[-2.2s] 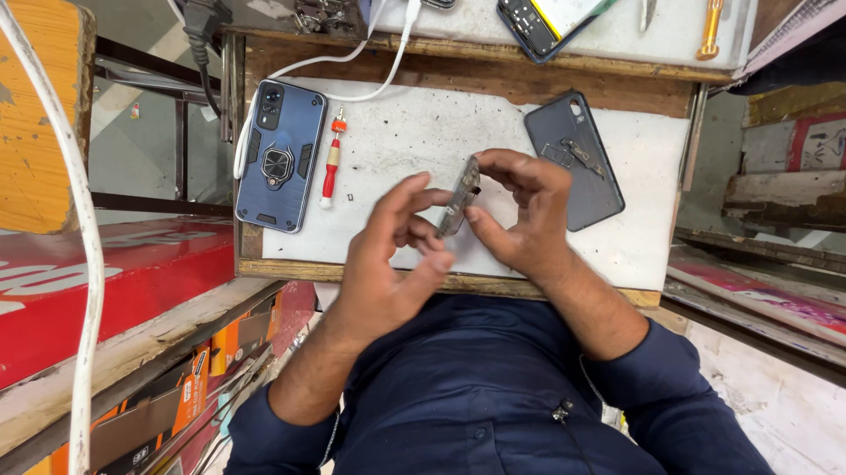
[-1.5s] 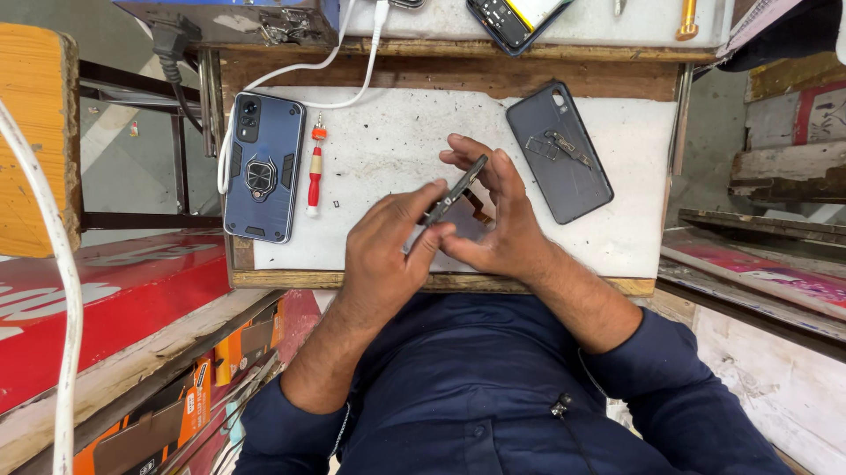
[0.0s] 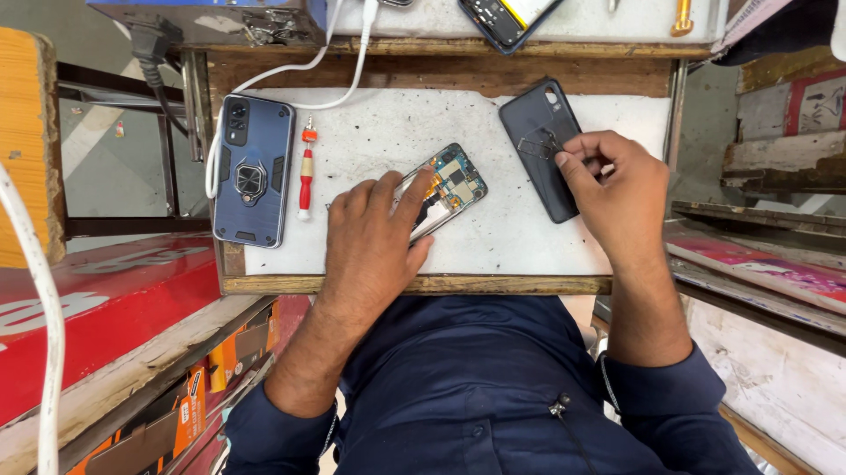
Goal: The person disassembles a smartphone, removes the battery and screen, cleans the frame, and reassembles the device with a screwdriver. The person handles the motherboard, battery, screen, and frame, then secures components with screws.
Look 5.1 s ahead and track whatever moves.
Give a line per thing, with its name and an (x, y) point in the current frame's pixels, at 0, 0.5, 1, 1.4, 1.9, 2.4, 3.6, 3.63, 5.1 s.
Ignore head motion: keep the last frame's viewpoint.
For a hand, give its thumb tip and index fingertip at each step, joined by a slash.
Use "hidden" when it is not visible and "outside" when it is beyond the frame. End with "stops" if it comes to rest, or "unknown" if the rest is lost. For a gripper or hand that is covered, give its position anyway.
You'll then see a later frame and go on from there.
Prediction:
opened smartphone with exposed circuit board: (423, 202) (394, 212) (389, 216) (392, 215) (390, 214) (389, 213) (396, 210) (395, 210) (403, 209)
red precision screwdriver: (307, 170) (307, 170) (307, 170) (307, 170) (307, 170) (307, 170) (307, 170) (310, 156) (403, 146)
small black motherboard bracket: (555, 148) (471, 188) (446, 194) (450, 191) (442, 181) (436, 176) hidden hidden hidden
left hand: (430, 242)/(424, 172) (403, 244)/(389, 182) (461, 221)/(442, 173) (459, 218)/(438, 161) (451, 210)/(430, 135) (424, 198)/(418, 158) (346, 179)/(330, 151) (339, 184)/(317, 157) (419, 152)/(391, 116)
right hand: (559, 159)/(568, 148) (483, 194)/(490, 174) (453, 189)/(462, 172) (460, 180)/(462, 158) (453, 191)/(447, 174) (448, 194)/(442, 179) (449, 194)/(437, 169) (448, 194)/(437, 170) (441, 194)/(428, 146)

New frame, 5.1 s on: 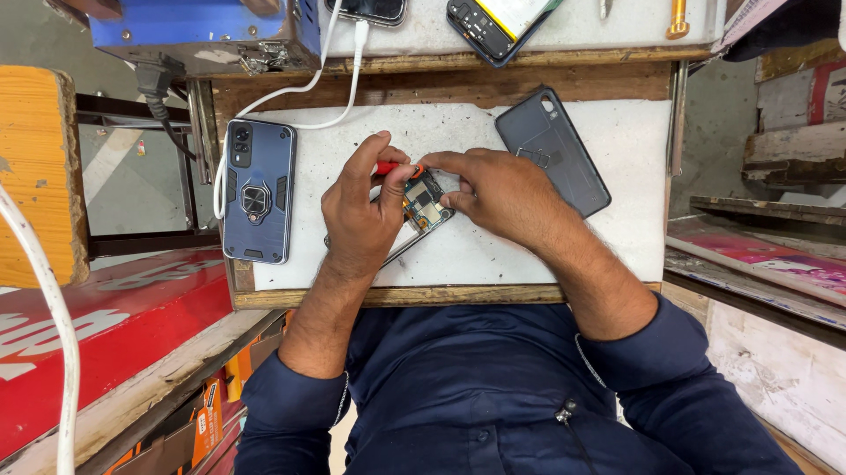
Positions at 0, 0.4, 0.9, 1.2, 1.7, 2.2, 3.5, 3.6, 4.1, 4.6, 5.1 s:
red precision screwdriver: (393, 169) (398, 171) (406, 172) (405, 169) (403, 164) (401, 158) (397, 157) (399, 162) (398, 161) (374, 161) (358, 149)
left hand: (415, 168)/(385, 135) (419, 172)/(401, 142) (420, 171)/(416, 141) (434, 171)/(444, 135) (426, 166)/(447, 125) (417, 157)/(434, 111) (420, 159)/(436, 117) (419, 160)/(434, 116) (430, 160)/(440, 115) (409, 145)/(386, 94) (390, 140)/(344, 94)
right hand: (441, 206)/(426, 159) (440, 207)/(426, 161) (442, 203)/(433, 164) (444, 202)/(438, 165) (445, 201)/(438, 162) (445, 201)/(437, 157) (446, 200)/(438, 157) (446, 200)/(439, 162) (445, 200)/(437, 170) (455, 190)/(446, 164) (572, 155)/(575, 140)

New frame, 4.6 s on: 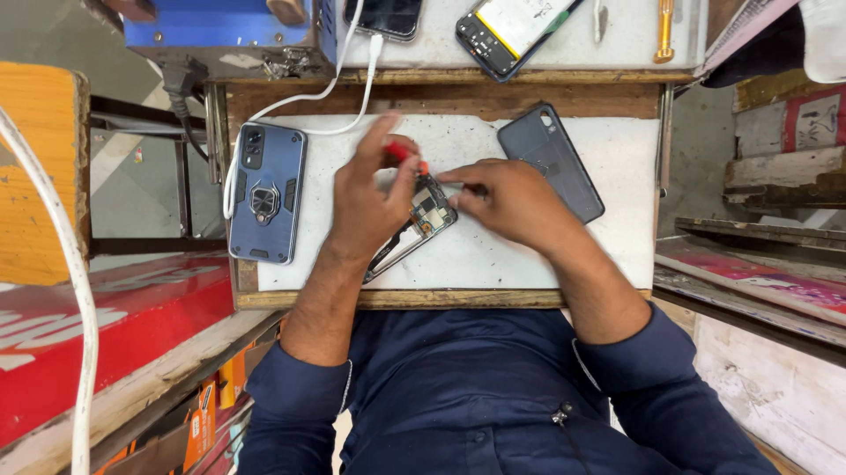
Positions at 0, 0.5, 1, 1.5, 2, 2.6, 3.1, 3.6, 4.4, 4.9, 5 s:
opened smartphone with exposed circuit board: (408, 230) (400, 228) (400, 228) (400, 228) (400, 228) (400, 228) (399, 226) (393, 225) (391, 225) (363, 229) (357, 233)
red precision screwdriver: (403, 156) (379, 151) (385, 145) (387, 145) (414, 215) (424, 219) (409, 213) (418, 200) hidden hidden hidden
left hand: (415, 155)/(397, 107) (397, 150)/(358, 105) (404, 144)/(367, 94) (405, 144)/(369, 95) (431, 218)/(387, 177) (444, 224)/(405, 189) (438, 211)/(393, 187) (443, 204)/(409, 175) (446, 203)/(466, 172) (449, 209)/(479, 173) (452, 206)/(476, 171)
right hand: (456, 199)/(448, 175) (567, 169)/(569, 156) (540, 156)/(547, 151) (552, 165)/(559, 178) (454, 236)/(473, 219) (450, 242)/(468, 225) (449, 232)/(459, 206) (451, 219)/(455, 207) (452, 225)/(458, 204) (456, 220)/(461, 208) (457, 218)/(461, 207)

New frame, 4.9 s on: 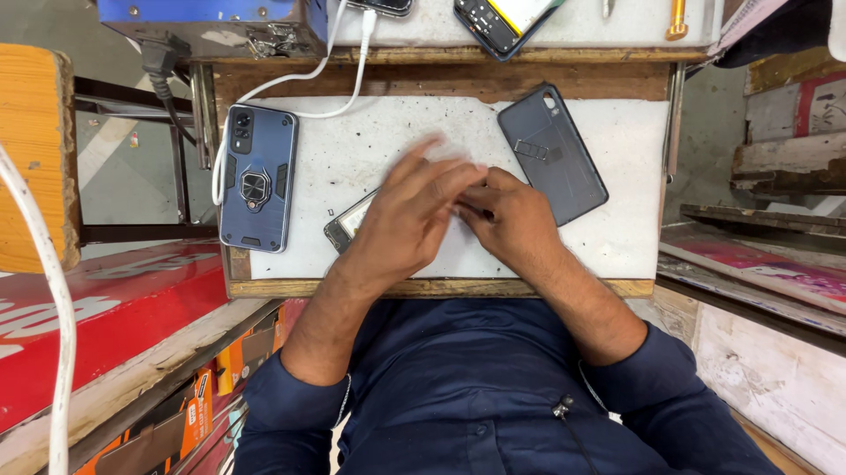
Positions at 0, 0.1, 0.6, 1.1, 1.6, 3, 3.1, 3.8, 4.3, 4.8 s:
opened smartphone with exposed circuit board: (360, 219) (353, 224) (348, 223) (348, 221) (348, 221) (408, 200) (417, 192) (418, 183) (432, 193) (436, 203)
left hand: (448, 199)/(478, 161) (451, 196)/(475, 160) (447, 191)/(467, 158) (446, 192)/(469, 158) (450, 197)/(471, 164) (404, 241)/(389, 187) (413, 233)/(398, 180) (391, 223)/(387, 180) (417, 235)/(405, 183) (395, 204)/(419, 191)
right hand: (456, 210)/(460, 198) (457, 208)/(461, 197) (455, 208)/(457, 196) (457, 208)/(457, 196) (455, 210)/(459, 198) (479, 196)/(467, 165) (486, 188)/(474, 164) (490, 189)/(473, 177) (505, 184)/(498, 161) (492, 181)/(494, 147)

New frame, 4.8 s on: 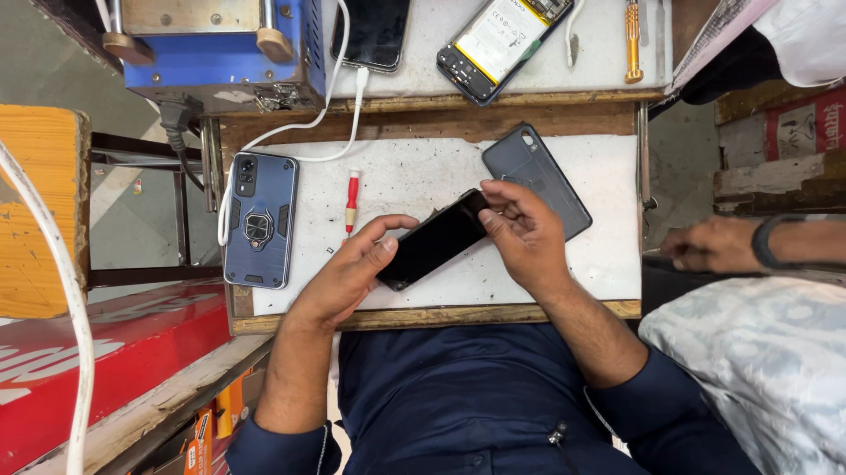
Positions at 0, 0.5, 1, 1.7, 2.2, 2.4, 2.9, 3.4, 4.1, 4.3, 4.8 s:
opened smartphone with exposed circuit board: (432, 240) (435, 234) (429, 226) (426, 229) (427, 230) (433, 235) (440, 217) (445, 206) stops
red precision screwdriver: (352, 208) (352, 208) (352, 208) (352, 208) (352, 208) (352, 208) (352, 208) (352, 208) (352, 208) (352, 208) (339, 187)
phone in blue ring-stand case: (260, 220) (260, 220) (262, 208) (236, 223) (255, 201) (262, 198) (200, 214) stops
left hand: (394, 242)/(416, 228) (391, 251)/(402, 219) (307, 233)/(252, 192) (193, 221)/(239, 182) (289, 222)/(245, 204) (299, 220)/(255, 194) (401, 448)/(407, 411) (451, 393)/(462, 385) (290, 171)/(285, 165) (316, 179)/(309, 171) (348, 203)/(334, 178)
right hand: (483, 217)/(483, 186) (485, 207)/(480, 179) (467, 193)/(453, 171) (465, 196)/(450, 176) (468, 201)/(460, 177) (481, 201)/(482, 175) (475, 217)/(443, 219) (415, 229)/(411, 217) (405, 235)/(420, 220) (402, 231)/(427, 213) (407, 228)/(419, 217)

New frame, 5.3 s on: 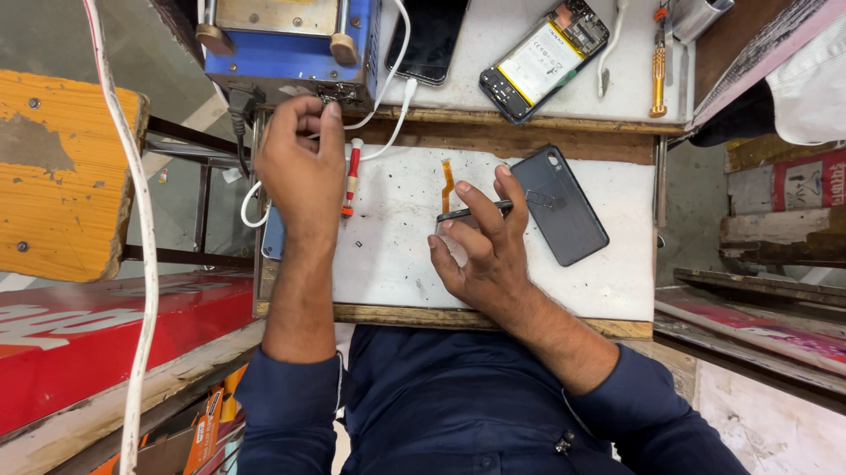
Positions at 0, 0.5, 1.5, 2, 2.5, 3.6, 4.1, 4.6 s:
left hand: (333, 101)/(319, 97) (339, 90)/(330, 100) (430, 219)/(425, 207) (430, 218)/(425, 209) (428, 220)/(431, 212) (435, 223)/(426, 217) (431, 223)/(429, 213) (432, 233)/(431, 225)
right hand: (436, 234)/(450, 227) (435, 234)/(448, 216) (441, 228)/(459, 212) (440, 228)/(456, 209) (446, 236)/(458, 209) (454, 240)/(463, 214) (454, 243)/(463, 214) (448, 247)/(456, 217)

